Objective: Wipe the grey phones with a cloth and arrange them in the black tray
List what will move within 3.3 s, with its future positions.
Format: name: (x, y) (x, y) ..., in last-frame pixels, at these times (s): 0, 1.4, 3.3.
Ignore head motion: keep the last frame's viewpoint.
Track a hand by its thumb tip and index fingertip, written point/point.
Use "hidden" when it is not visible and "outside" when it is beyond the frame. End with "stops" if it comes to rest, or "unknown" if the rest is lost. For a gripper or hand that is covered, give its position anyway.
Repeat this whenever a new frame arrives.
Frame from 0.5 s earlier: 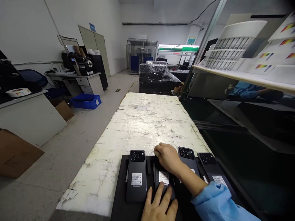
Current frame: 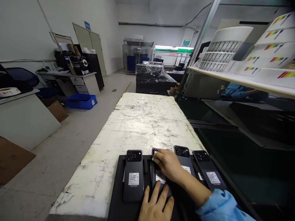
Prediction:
small white cloth: (154, 156) (157, 154) (165, 147)
right hand: (156, 157)/(156, 161) (157, 155)/(156, 158) (166, 145)/(166, 148)

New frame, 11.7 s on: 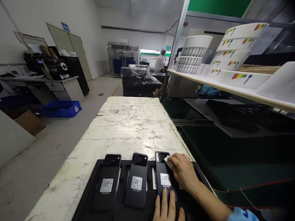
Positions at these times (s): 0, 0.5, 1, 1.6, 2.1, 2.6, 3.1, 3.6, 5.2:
small white cloth: (168, 160) (154, 156) (158, 154) (155, 153) (156, 153) (156, 153) (156, 152) (167, 153) (166, 153)
left hand: (180, 205)/(177, 198) (180, 208)/(175, 196) (180, 206)/(180, 198) (180, 208)/(179, 199) (181, 208)/(179, 199) (179, 209)/(175, 196) (179, 211)/(176, 197) (179, 208)/(178, 199) (177, 210)/(180, 200)
right hand: (169, 157)/(166, 159) (156, 156)/(155, 160) (161, 155)/(159, 158) (159, 155)/(157, 157) (159, 152)/(157, 154) (157, 154)/(155, 158) (158, 155)/(156, 159) (167, 153)/(165, 156) (169, 149)/(166, 149)

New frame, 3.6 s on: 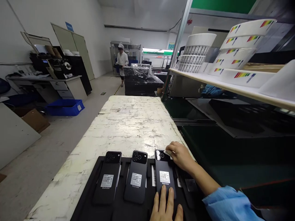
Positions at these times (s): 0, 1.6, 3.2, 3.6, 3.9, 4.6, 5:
small white cloth: (168, 152) (167, 152) (154, 154) (167, 151) (156, 156) (170, 148) (185, 158)
left hand: (179, 206)/(178, 197) (176, 208)/(180, 199) (176, 207)/(177, 196) (177, 207)/(177, 194) (179, 207)/(178, 196) (178, 207)/(177, 197) (173, 209)/(177, 202)
right hand: (168, 152)/(166, 155) (170, 147)/(167, 148) (154, 156)/(153, 158) (167, 146)/(165, 148) (160, 157)/(156, 157) (172, 145)/(170, 146) (188, 152)/(186, 155)

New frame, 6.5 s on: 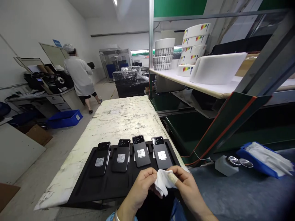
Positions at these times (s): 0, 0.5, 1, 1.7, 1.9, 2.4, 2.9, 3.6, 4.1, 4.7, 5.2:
small white cloth: (164, 181) (168, 176) (157, 167) (177, 163) (161, 150) (136, 137) (134, 139) (140, 139) (131, 141) (131, 142) (139, 137)
left hand: (159, 174)/(159, 181) (158, 173)/(151, 159) (159, 170)/(159, 169) (140, 167)/(138, 155) (150, 173)/(144, 155) (150, 178)/(150, 160) (148, 178)/(150, 161) (148, 177)/(150, 161) (148, 177)/(149, 159) (148, 177)/(150, 160) (150, 175)/(149, 158)
right hand: (169, 175)/(168, 175) (173, 172)/(172, 173) (163, 172)/(160, 169) (177, 160)/(178, 158) (162, 146)/(163, 146) (138, 136)/(136, 138) (137, 138)/(135, 139) (142, 139)/(140, 141) (132, 140)/(131, 143) (132, 141)/(130, 142) (139, 136)/(140, 137)

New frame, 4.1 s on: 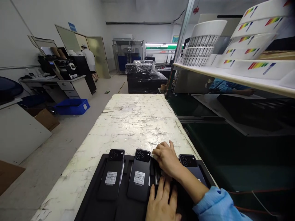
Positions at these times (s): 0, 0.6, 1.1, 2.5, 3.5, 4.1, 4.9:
small white cloth: (153, 155) (152, 157) (164, 152) (138, 153) (142, 161) (133, 156) (140, 157)
left hand: (173, 211)/(176, 186) (173, 211)/(176, 186) (178, 212)/(176, 185) (172, 217)/(163, 190) (174, 217)/(164, 188) (170, 212)/(164, 189) (174, 217)/(164, 189)
right hand: (155, 155)/(153, 159) (154, 156)/(151, 157) (164, 150)/(164, 151) (139, 151)/(137, 153) (146, 161)/(141, 163) (133, 154)/(130, 156) (141, 156)/(140, 160)

